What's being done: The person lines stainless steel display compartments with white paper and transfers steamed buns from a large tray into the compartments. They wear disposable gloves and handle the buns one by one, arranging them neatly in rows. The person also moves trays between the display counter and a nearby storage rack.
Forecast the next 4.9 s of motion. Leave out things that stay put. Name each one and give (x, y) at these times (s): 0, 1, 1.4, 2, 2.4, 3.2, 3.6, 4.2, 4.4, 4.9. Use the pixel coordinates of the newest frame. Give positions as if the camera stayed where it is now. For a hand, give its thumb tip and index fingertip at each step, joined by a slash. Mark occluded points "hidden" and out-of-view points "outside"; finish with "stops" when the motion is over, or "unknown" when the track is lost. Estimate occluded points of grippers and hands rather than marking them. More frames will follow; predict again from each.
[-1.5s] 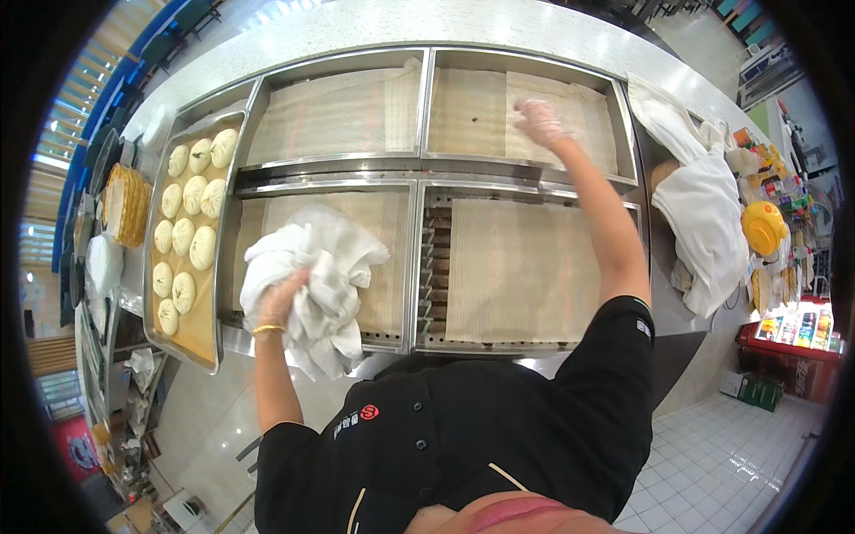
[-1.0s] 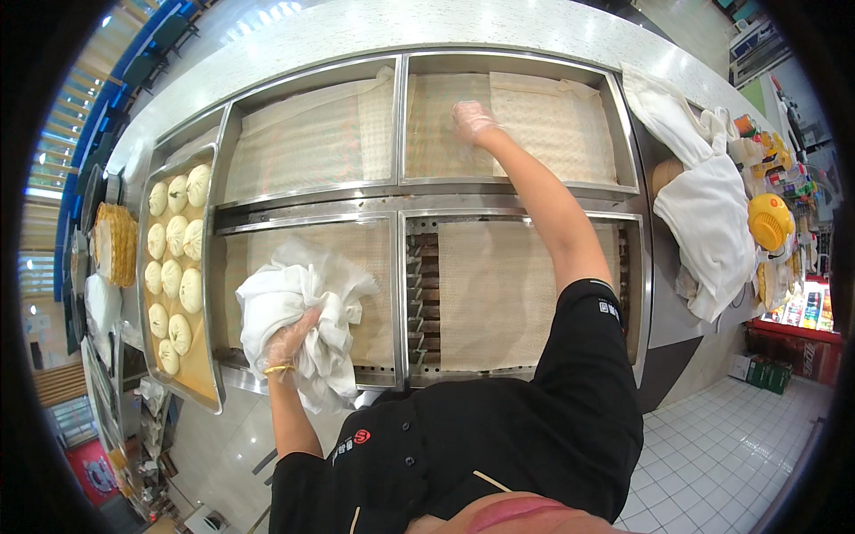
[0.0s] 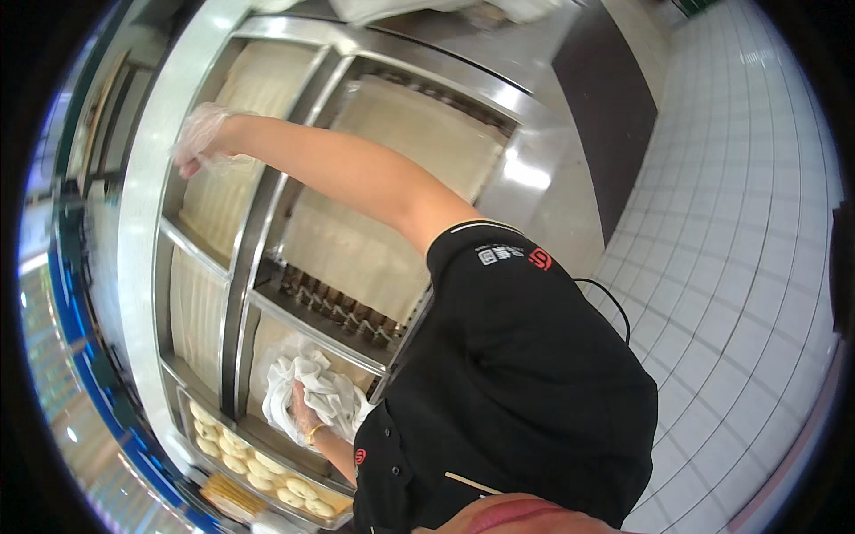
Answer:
bundle of white cloths: (314, 394) (296, 396) (316, 414) (311, 406) stops
thin white liner cloth: hidden hidden hidden hidden hidden hidden (271, 386) (199, 447) (197, 429) (201, 421)
left hand: (293, 381)/(298, 375) (285, 376)/(282, 374) (341, 428)/(319, 443) (497, 472)/(495, 473) (548, 410)/(549, 404) (360, 500)/(353, 504) (270, 418)/(264, 418) (144, 474)/(134, 470) (157, 477)/(154, 462) (172, 463)/(159, 453)
right hand: (175, 169)/(174, 170) (598, 196)/(596, 188) (450, 343)/(437, 329) outside (395, 455)/(393, 453) (383, 443)/(378, 441) (267, 363)/(262, 353) (183, 418)/(161, 400) (146, 372)/(128, 356) (152, 319)/(150, 314)

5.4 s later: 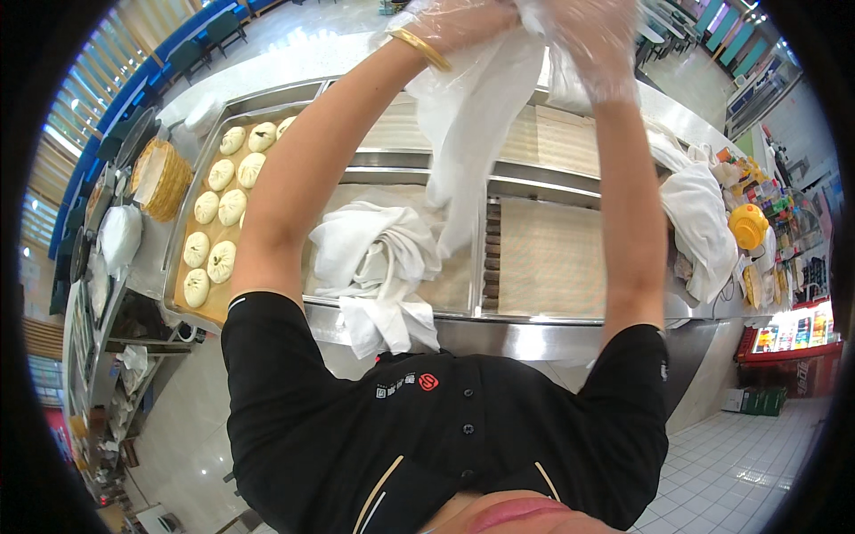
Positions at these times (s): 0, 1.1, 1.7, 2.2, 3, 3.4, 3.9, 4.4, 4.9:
thin white liner cloth: (470, 113) (570, 167) (543, 170) (541, 165) (556, 146) (543, 144) (555, 142) stops
thin white liner cloth: hidden hidden hidden hidden hidden hidden hidden (370, 166) (461, 94)
left hand: (523, 14)/(534, 2) (498, 74)/(493, 73) (494, 107)/(487, 105) (484, 121)/(489, 110) (484, 164)/(478, 160) (482, 164)/(480, 159) (387, 191)/(376, 171) (283, 209)/(286, 209) (411, 129)/(367, 97)
right hand: outside (649, 96)/(650, 97) (592, 106)/(590, 106) (592, 126)/(593, 123) (628, 186)/(630, 187) (613, 193)/(613, 195) (533, 182)/(529, 170) (382, 112)/(383, 107) outside

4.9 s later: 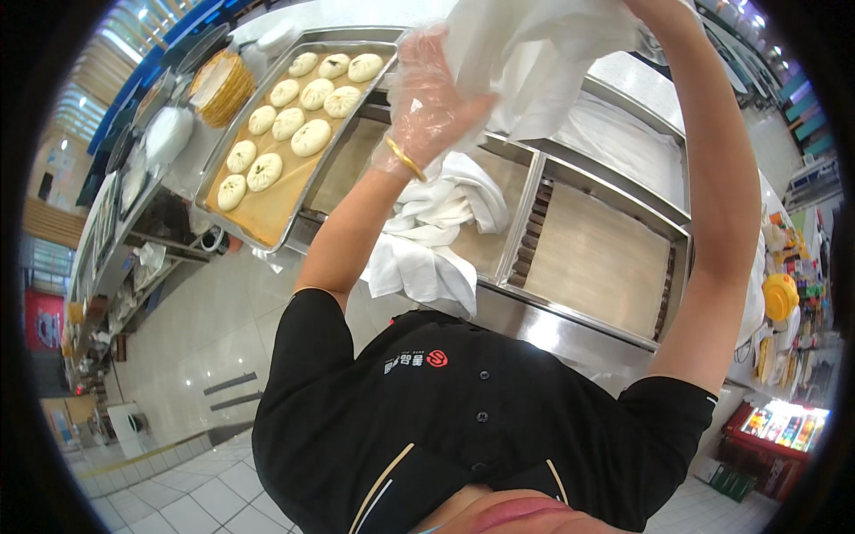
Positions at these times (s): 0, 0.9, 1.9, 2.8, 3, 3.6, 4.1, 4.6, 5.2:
thin white liner cloth: (541, 56) (623, 149) (697, 149) (594, 246) (586, 251) (589, 263) (581, 261) (581, 251) (581, 251)
thin white liner cloth: hidden hidden hidden hidden hidden hidden hidden (432, 153) (436, 108)
left hand: (486, 79)/(450, 40) (636, 95)/(635, 89) outside (515, 275)/(528, 284) (502, 285)/(501, 295) (570, 245)/(578, 203) (560, 206)/(558, 187) (378, 189)/(367, 185) (382, 44)/(386, 47)
right hand: outside (653, 47)/(660, 25) (812, 175)/(815, 160) (660, 339)/(660, 336) (650, 344)/(646, 340) (633, 246)/(637, 226) (608, 212)/(616, 207) (489, 147)/(491, 147) (578, 93)/(572, 82)

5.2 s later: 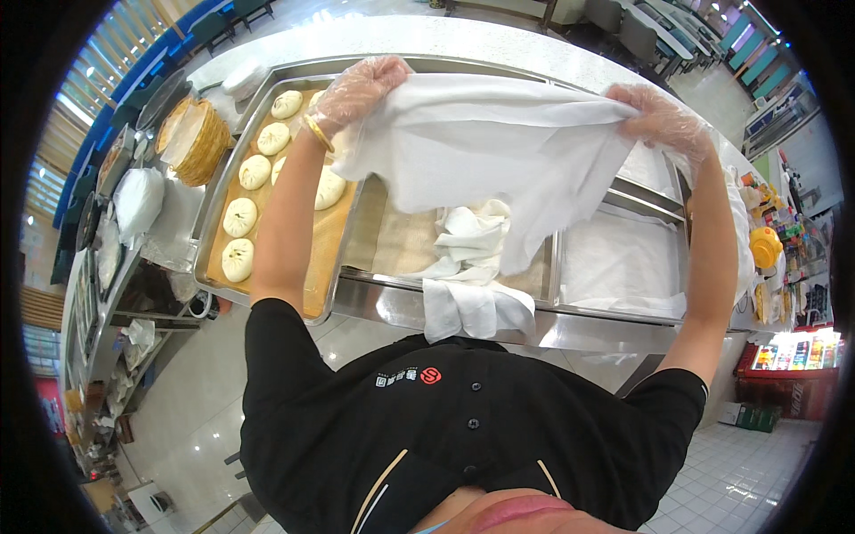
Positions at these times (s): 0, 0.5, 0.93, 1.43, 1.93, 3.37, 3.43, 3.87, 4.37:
bundle of white cloths: (472, 260) (472, 260) (472, 260) (472, 260) (472, 260) (472, 260) (472, 260) (472, 260) (492, 121)
thin white liner cloth: (488, 150) (538, 149) (510, 147) (493, 135) (480, 132) (469, 118) (464, 120) (490, 106) (490, 106)
left hand: (412, 79)/(410, 81) (530, 130)/(522, 116) (515, 92)/(506, 94) (403, 66)/(401, 53) (394, 69)/(401, 68) (444, 92)/(432, 78) (433, 93)/(420, 78) (462, 247)/(460, 198) (412, 130)/(413, 105)
right hand: (619, 130)/(609, 117) (576, 76)/(568, 88) (578, 114)/(570, 95) (596, 97)/(586, 85) (571, 100)/(569, 103) (480, 107)/(484, 93) (485, 106)/(488, 88) (501, 233)/(487, 203) (585, 119)/(582, 102)

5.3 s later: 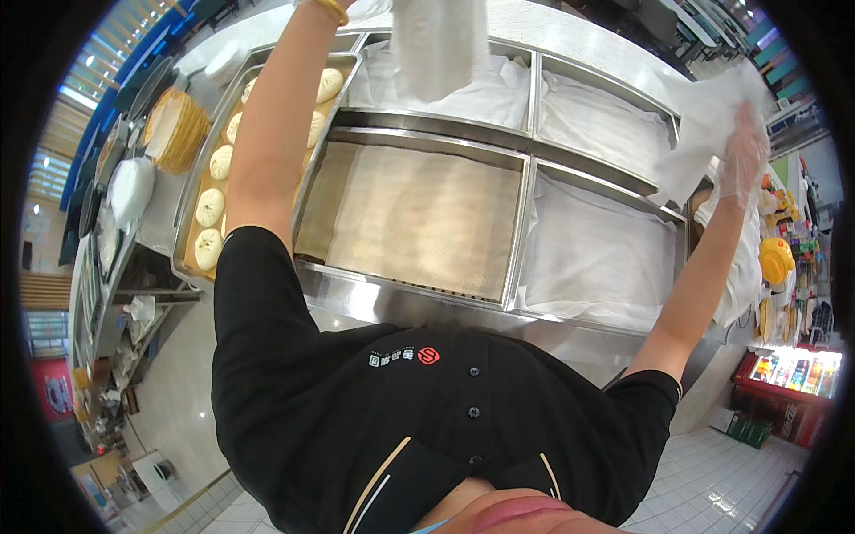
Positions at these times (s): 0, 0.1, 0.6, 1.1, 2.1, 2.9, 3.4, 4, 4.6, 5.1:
bundle of white cloths: (438, 47) (471, 36) (496, 90) stops
thin white liner cloth: (708, 123) (679, 128) (611, 127) (542, 94) (482, 92) (494, 82) (462, 109) (438, 186) (425, 205) (412, 212)
left hand: outside outside (592, 84)/(578, 72) outside outside outside (313, 69)/(329, 59) (337, 203)/(334, 196) (334, 226)/(330, 222) (332, 242)/(333, 225)
right hand: (737, 98)/(730, 103) (719, 93)/(714, 97) (648, 88)/(640, 62) (669, 113)/(659, 74) (641, 87)/(638, 77) (637, 64)/(636, 58) (551, 181)/(542, 173) (484, 271)/(478, 264) (474, 291)/(465, 291) (436, 217)/(434, 194)

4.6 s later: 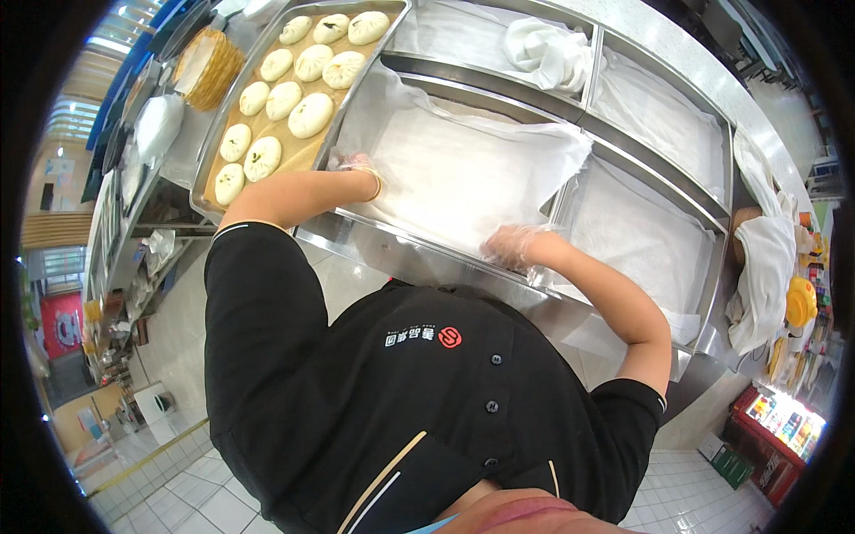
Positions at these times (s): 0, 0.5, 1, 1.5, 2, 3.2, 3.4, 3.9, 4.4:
thin white liner cloth: (461, 163) (446, 168) (438, 174) stops
large metal tray of buns: (291, 109) (291, 109) (291, 109) (265, 113) stops
white pleated bun: (345, 69) (345, 69) (345, 69) (345, 69) (334, 75) (385, 197) stops
white pleated bun: (313, 63) (313, 63) (313, 63) (313, 63) (313, 63) (313, 63) (317, 54) (297, 67) (295, 67)
left hand: (362, 174)/(358, 170) (358, 190)/(361, 173) (330, 164)/(320, 144) (300, 166)/(306, 144) (300, 166)/(303, 143) (390, 206)/(381, 186) (390, 210)/(383, 188) stops
right hand: (500, 260)/(491, 258) (471, 176)/(472, 152) (460, 131)/(471, 114) (329, 78)/(332, 54) (332, 83)/(331, 54) (311, 55)/(331, 46) (306, 52)/(332, 46) (313, 41)/(330, 30) (306, 79)/(288, 59)

